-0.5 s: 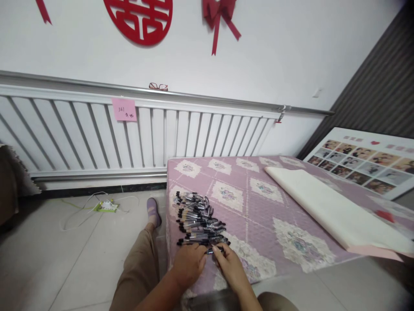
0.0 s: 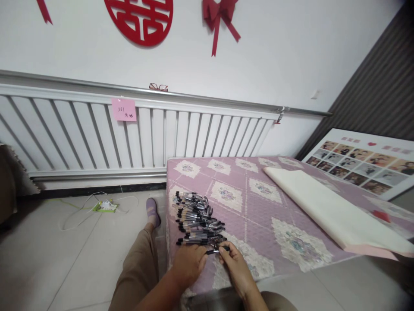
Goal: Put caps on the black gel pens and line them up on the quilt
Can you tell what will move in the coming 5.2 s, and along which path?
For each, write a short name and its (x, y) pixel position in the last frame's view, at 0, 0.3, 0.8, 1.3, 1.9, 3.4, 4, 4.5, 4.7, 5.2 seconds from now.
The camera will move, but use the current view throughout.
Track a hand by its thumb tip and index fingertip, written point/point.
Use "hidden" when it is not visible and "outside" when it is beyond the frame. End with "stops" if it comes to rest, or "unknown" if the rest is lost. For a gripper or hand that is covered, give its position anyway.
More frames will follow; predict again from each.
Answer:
right hand: (220, 245)/(219, 247) (224, 242)/(223, 246) (215, 250)/(212, 243) (213, 249)/(212, 254) (212, 252)/(211, 257) (211, 256)/(209, 250) (212, 256)/(210, 254) (217, 256)/(213, 254) (222, 253)/(218, 251) (222, 254)/(216, 249)

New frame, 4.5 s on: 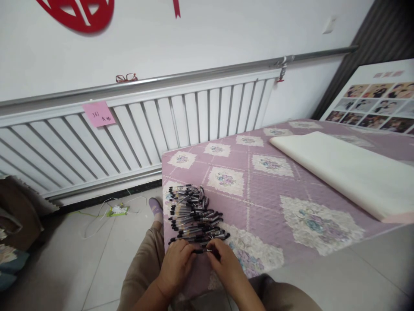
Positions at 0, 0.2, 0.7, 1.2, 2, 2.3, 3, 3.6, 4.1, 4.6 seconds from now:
pile of black gel pens: (193, 214) (193, 214) (193, 214) (193, 214) (193, 213) (193, 213) (191, 203) (192, 203) stops
small silver pen tip: (209, 251) (215, 248) (215, 249) (209, 239) stops
left hand: (192, 253)/(196, 251) (192, 252)/(195, 251) (194, 255)/(196, 250) (196, 251)/(199, 249) (192, 248)/(191, 228) (191, 246)/(191, 226) (189, 225)/(192, 211) (189, 223)/(191, 209) (193, 224)/(191, 209) (189, 224)/(191, 209)
right hand: (211, 252)/(207, 251) (217, 248)/(213, 247) (218, 249)/(212, 243) (223, 244)/(218, 240) (213, 245)/(210, 227) (210, 242)/(210, 222) (200, 225)/(202, 205) (199, 220)/(207, 199) (202, 211)/(210, 199) (214, 206)/(221, 199)

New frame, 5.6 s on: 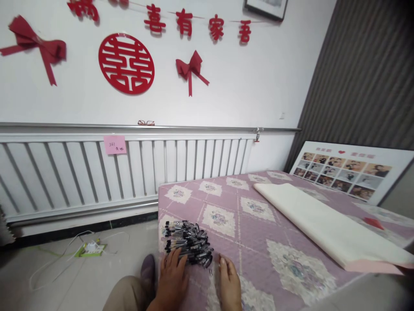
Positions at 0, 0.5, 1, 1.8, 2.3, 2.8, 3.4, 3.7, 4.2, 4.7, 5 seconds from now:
left hand: (182, 274)/(187, 257) (179, 273)/(186, 258) (182, 274)/(189, 258) (212, 223)/(216, 243) (190, 257)/(194, 257) (188, 267)/(190, 265) (188, 268)/(190, 265) (188, 268)/(190, 266) (189, 272)/(189, 270) (188, 270)/(191, 269) (191, 274)/(194, 273)
right hand: (222, 259)/(219, 256) (220, 259)/(217, 257) (222, 259)/(219, 259) (252, 235)/(242, 254) (217, 264)/(217, 271) (210, 270)/(209, 269) (211, 274)/(209, 273) (211, 274)/(209, 273) stops

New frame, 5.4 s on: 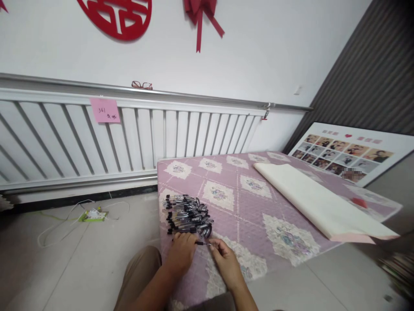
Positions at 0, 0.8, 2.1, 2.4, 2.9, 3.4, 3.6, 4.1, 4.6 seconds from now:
right hand: (210, 244)/(207, 241) (206, 247)/(205, 245) (204, 246)/(204, 252) stops

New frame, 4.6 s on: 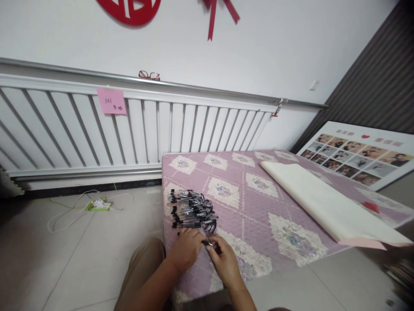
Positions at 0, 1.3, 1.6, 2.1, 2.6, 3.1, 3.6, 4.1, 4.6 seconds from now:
black gel pen: (201, 241) (197, 233) (197, 231) (198, 232) (200, 235) (200, 236) (201, 235) (202, 236) (238, 231)
clear and black pen cap: hidden hidden (216, 224) (220, 230) (222, 233) (212, 235) (214, 235) (215, 234) (254, 231)
left hand: (202, 242)/(204, 243) (197, 235)/(199, 234) (195, 234)/(198, 233) (196, 235)/(199, 233) (197, 237)/(200, 235) stops
right hand: (210, 245)/(208, 244) (217, 228)/(215, 223) (213, 224)/(215, 218) (216, 229)/(219, 223) (219, 230)/(220, 226) (210, 234)/(208, 228) (212, 233)/(212, 227) (214, 233)/(215, 224) (250, 228)/(253, 224)

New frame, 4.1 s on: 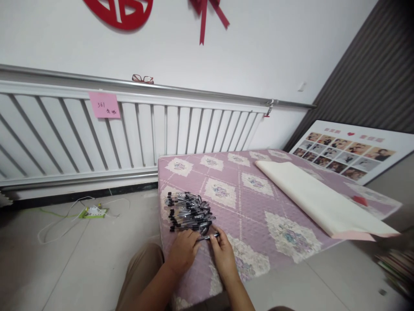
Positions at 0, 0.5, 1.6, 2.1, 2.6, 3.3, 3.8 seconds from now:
black gel pen: (200, 238) (236, 231) (243, 224) (241, 221) stops
clear and black pen cap: (213, 236) (251, 231) (255, 222) (250, 219) stops
left hand: (198, 243)/(201, 238) (196, 240)/(200, 239) (196, 239)/(200, 238) (195, 239)/(200, 237) (193, 237)/(198, 232) stops
right hand: (212, 234)/(212, 225) (247, 227)/(250, 223) (253, 219)/(255, 218) (239, 227)/(238, 226) (204, 233)/(201, 226) (206, 234)/(201, 228) (206, 233)/(203, 232)

